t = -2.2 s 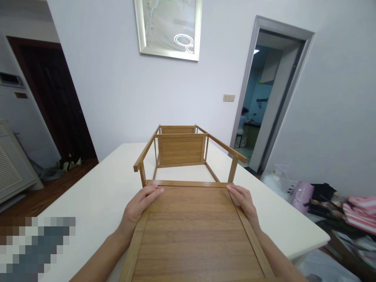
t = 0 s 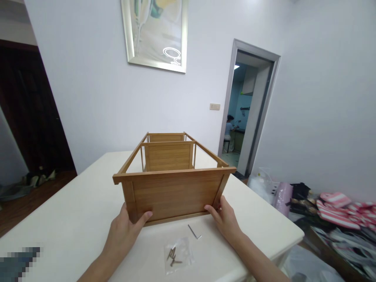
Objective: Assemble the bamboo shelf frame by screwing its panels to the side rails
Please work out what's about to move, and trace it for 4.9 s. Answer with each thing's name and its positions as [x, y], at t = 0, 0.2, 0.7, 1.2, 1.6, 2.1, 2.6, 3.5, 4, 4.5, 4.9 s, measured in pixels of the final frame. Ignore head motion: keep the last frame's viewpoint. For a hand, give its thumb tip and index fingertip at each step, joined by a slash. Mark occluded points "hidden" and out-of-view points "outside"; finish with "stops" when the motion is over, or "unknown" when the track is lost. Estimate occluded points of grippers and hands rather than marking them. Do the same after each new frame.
left hand: [147, 209]/[137, 204] [137, 206]/[132, 210] [136, 204]/[135, 202] [135, 205]/[132, 204] [137, 204]/[134, 209] [138, 202]/[133, 206] [135, 201]/[130, 209] [135, 199]/[124, 199] [140, 201]/[139, 199] [141, 200]/[139, 201] [142, 208]/[140, 201]
right hand: [208, 204]/[215, 205] [207, 201]/[213, 201] [208, 196]/[215, 195] [206, 198]/[215, 201] [207, 197]/[213, 201] [211, 195]/[213, 195] [215, 193]/[210, 190] [214, 192]/[213, 196] [215, 191]/[216, 196] [208, 196]/[209, 194] [208, 202]/[209, 197]

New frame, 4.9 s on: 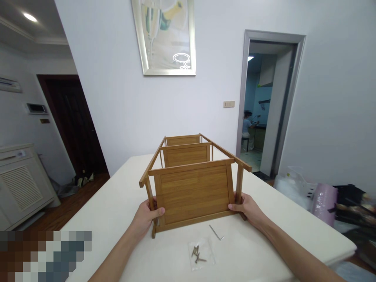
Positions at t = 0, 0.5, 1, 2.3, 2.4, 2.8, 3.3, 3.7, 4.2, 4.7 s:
bamboo shelf panel: [193, 194] [195, 194] [190, 193] [192, 193] [192, 193] [193, 192] [194, 193] [190, 194] [188, 196] [184, 195]
right hand: [228, 204]/[230, 199] [228, 205]/[229, 199] [229, 203]/[230, 201] [229, 204]/[228, 198] [228, 203]/[228, 195] [220, 229]/[219, 228] [201, 255]/[197, 258] [202, 256]/[195, 260] [204, 243]/[200, 246] [223, 221]/[219, 224]

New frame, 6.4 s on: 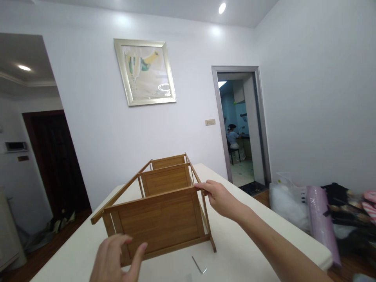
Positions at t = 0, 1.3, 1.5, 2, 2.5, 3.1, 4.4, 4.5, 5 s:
bamboo shelf panel: [157, 224] [159, 223] [159, 224] [158, 219] [167, 216] [161, 222] stops
small metal screw: hidden [208, 180] [210, 186] [207, 188] stops
left hand: [150, 238]/[142, 229] [198, 191]/[201, 181] [199, 191]/[201, 182] [198, 193]/[199, 183] [198, 192]/[199, 182] stops
right hand: [210, 192]/[194, 186] [215, 181]/[213, 179] [212, 183]/[210, 182] [210, 186]/[207, 184] [209, 188]/[206, 187] [208, 187]/[206, 185] [207, 189]/[203, 185] [207, 189]/[203, 186] [207, 187]/[203, 190]

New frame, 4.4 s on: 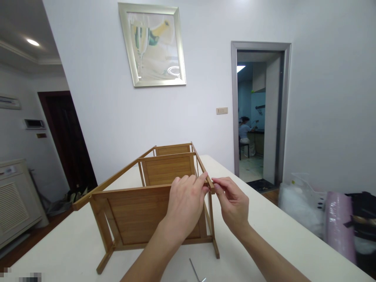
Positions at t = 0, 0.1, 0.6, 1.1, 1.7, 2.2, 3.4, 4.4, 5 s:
right hand: [216, 185]/[212, 181] [216, 185]/[212, 181] [216, 184]/[211, 186] [217, 186]/[213, 181] [215, 183]/[210, 185] [216, 186]/[211, 182] [216, 186]/[212, 181] [215, 183]/[212, 183] [214, 178]/[215, 193]

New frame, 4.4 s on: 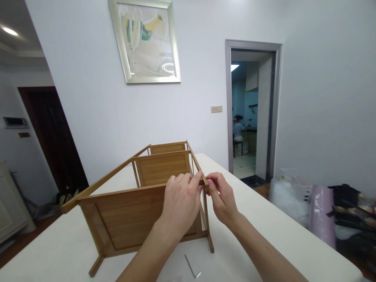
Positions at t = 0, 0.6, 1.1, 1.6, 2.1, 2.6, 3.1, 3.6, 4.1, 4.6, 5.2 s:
left hand: [198, 184]/[202, 173] [198, 183]/[202, 173] [198, 183]/[202, 173] [198, 183]/[202, 174] [198, 183]/[202, 173] [198, 183]/[202, 174] [199, 183]/[202, 174] [199, 183]/[202, 173] [197, 186]/[201, 174] [187, 184]/[188, 180] [187, 181]/[185, 176]
right hand: [209, 180]/[206, 180] [209, 175]/[209, 189] [209, 177]/[206, 183] [207, 174]/[210, 188] [211, 176]/[207, 180] [208, 174]/[208, 184] [210, 173]/[209, 183] [209, 176]/[208, 183] [211, 190]/[210, 192] [202, 214]/[203, 217] [203, 208]/[206, 207]

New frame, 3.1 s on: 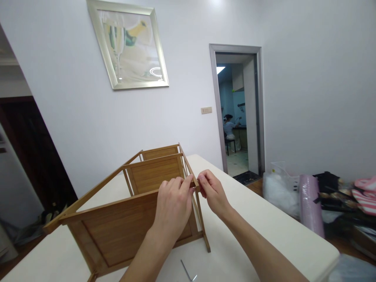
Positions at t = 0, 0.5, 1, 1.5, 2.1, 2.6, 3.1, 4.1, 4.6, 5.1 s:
bamboo shelf panel: [135, 231] [135, 229] [137, 227] [135, 228] [138, 221] [139, 219] [139, 219] [138, 221] [136, 222] [142, 213]
small metal screw: hidden hidden hidden hidden hidden hidden hidden [200, 218] [196, 213] [197, 208]
left hand: [190, 186]/[193, 177] [190, 187]/[193, 176] [189, 190]/[191, 178] [178, 189]/[180, 185] [178, 186]/[177, 180] [178, 186]/[176, 183] [178, 187]/[176, 181] [177, 187]/[177, 179] [172, 187]/[174, 183] [173, 185]/[174, 182]
right hand: [200, 175]/[200, 185] [199, 178]/[199, 185] [202, 192]/[202, 194] [196, 216]/[198, 219] [197, 210]/[200, 209] [175, 275]/[171, 276] outside [203, 220]/[199, 214] [197, 213]/[198, 215] [197, 211]/[197, 214]

